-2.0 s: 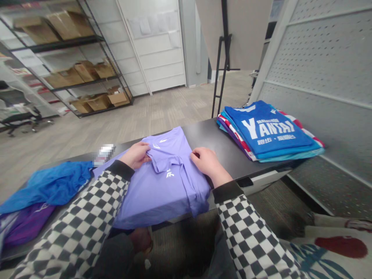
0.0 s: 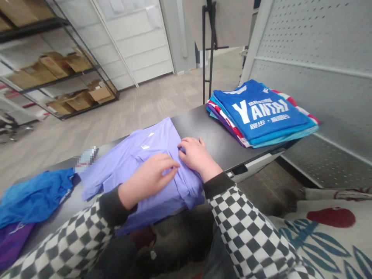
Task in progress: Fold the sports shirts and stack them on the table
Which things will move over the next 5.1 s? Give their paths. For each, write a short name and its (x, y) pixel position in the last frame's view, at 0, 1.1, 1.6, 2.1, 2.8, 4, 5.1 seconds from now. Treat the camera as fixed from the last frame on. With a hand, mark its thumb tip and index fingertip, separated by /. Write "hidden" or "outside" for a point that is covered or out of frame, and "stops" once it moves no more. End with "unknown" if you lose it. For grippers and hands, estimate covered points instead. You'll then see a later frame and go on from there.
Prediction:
lavender sports T-shirt: (145, 167) (150, 171) (148, 173) (150, 176) (148, 176) (152, 173) (157, 171)
left hand: (177, 167)/(180, 167) (173, 201)/(180, 201) (187, 210)/(184, 208) (193, 215)/(190, 205) (192, 225)/(192, 224) (97, 158)/(94, 160) (127, 147)/(133, 142)
right hand: (181, 151)/(177, 150) (180, 151)/(177, 150) (180, 150)/(177, 150) (180, 150)/(177, 150) (180, 151)/(177, 151) (182, 145)/(180, 143) (168, 153)/(162, 150)

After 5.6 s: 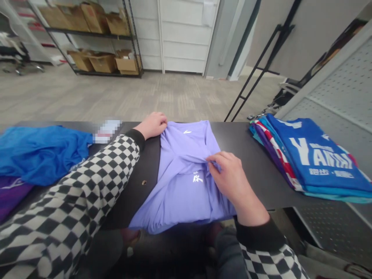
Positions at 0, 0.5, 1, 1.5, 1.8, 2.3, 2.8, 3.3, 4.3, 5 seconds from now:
lavender sports T-shirt: (187, 175) (188, 172) (191, 172) (193, 175) (195, 173) (194, 177) (194, 183) (193, 176) (194, 174) (193, 172)
left hand: (163, 124)/(165, 126) (178, 138)/(178, 137) (179, 139)/(179, 137) (179, 140)/(179, 137) (181, 139)/(180, 137) (203, 167)/(199, 159) (212, 168)/(209, 166) (194, 150)/(195, 137) (178, 166)/(186, 160) (162, 236)/(164, 221)
right hand: (210, 163)/(204, 163) (147, 222)/(143, 206) (155, 224)/(158, 220) (193, 235)/(192, 239) (183, 238)/(187, 237) (182, 237)/(181, 241) (181, 240)/(180, 242) (179, 237)/(179, 240) (179, 229)/(185, 229) (185, 221)/(188, 224)

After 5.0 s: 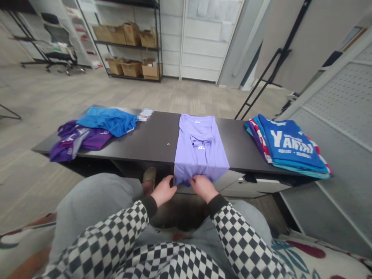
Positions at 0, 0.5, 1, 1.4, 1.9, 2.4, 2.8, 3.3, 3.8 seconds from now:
lavender sports T-shirt: (199, 149) (200, 152) (199, 157) (197, 170) (200, 179) (202, 146) (200, 145) (201, 145) (201, 139)
left hand: (175, 186)/(176, 179) (185, 187)/(183, 184) (186, 199)/(185, 195) (177, 210)/(182, 204) (164, 228)/(179, 208) (182, 154)/(186, 158) (190, 117)/(186, 120) (184, 114)/(182, 117) (192, 118)/(192, 112)
right hand: (191, 179)/(192, 183) (206, 187)/(211, 193) (203, 198)/(206, 195) (206, 212)/(205, 209) (246, 238)/(240, 220) (237, 156)/(233, 160) (215, 117)/(215, 120) (215, 117)/(216, 119) (216, 115)/(216, 110)

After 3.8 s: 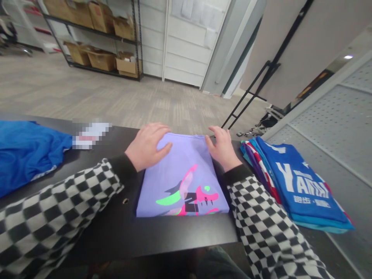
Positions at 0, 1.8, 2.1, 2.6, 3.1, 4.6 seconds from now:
lavender sports T-shirt: (184, 177) hidden (158, 218) (157, 203) (176, 186) hidden
right hand: (205, 138)/(205, 129) outside/(249, 266) (201, 168)/(201, 169) (166, 164)/(157, 161) (184, 145)/(185, 138) unknown

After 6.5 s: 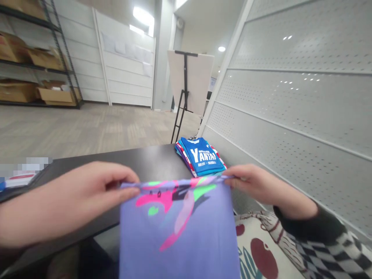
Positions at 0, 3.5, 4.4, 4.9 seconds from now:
lavender sports T-shirt: (179, 231) (202, 154) stops
blue gradient 2024 T-shirt: hidden (109, 185) (132, 176) (129, 175)
left hand: (137, 187)/(132, 185) (65, 215)/(70, 208) (58, 197)/(68, 188) (87, 208)/(96, 202)
right hand: (224, 180)/(220, 183) outside (177, 162)/(178, 164) (137, 185)/(136, 174)

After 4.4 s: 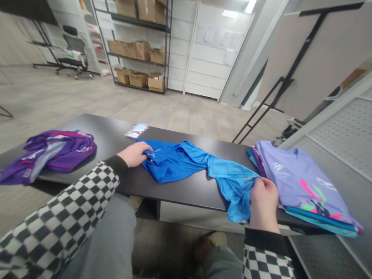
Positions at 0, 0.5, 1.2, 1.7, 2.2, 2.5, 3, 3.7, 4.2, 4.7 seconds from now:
blue gradient 2024 T-shirt: (195, 164) (194, 163) (183, 171) (195, 174) (181, 180) (180, 183) (173, 185) (178, 184) (183, 183) (188, 180)
left hand: (147, 156)/(153, 152) (162, 176)/(167, 174) (150, 166)/(160, 156) (154, 170)/(151, 170) (162, 185)/(171, 180) (156, 171)/(154, 171) (161, 175)/(166, 166) (146, 158)/(144, 152) (176, 159)/(176, 148) (181, 147)/(178, 140)
right hand: (254, 174)/(252, 176) (203, 179)/(203, 165) (224, 172)/(226, 160) (229, 178)/(231, 176) (196, 181)/(193, 174) (207, 177)/(207, 174) (199, 177)/(191, 173) (224, 171)/(225, 167) (211, 166)/(215, 161) (209, 154)/(216, 146)

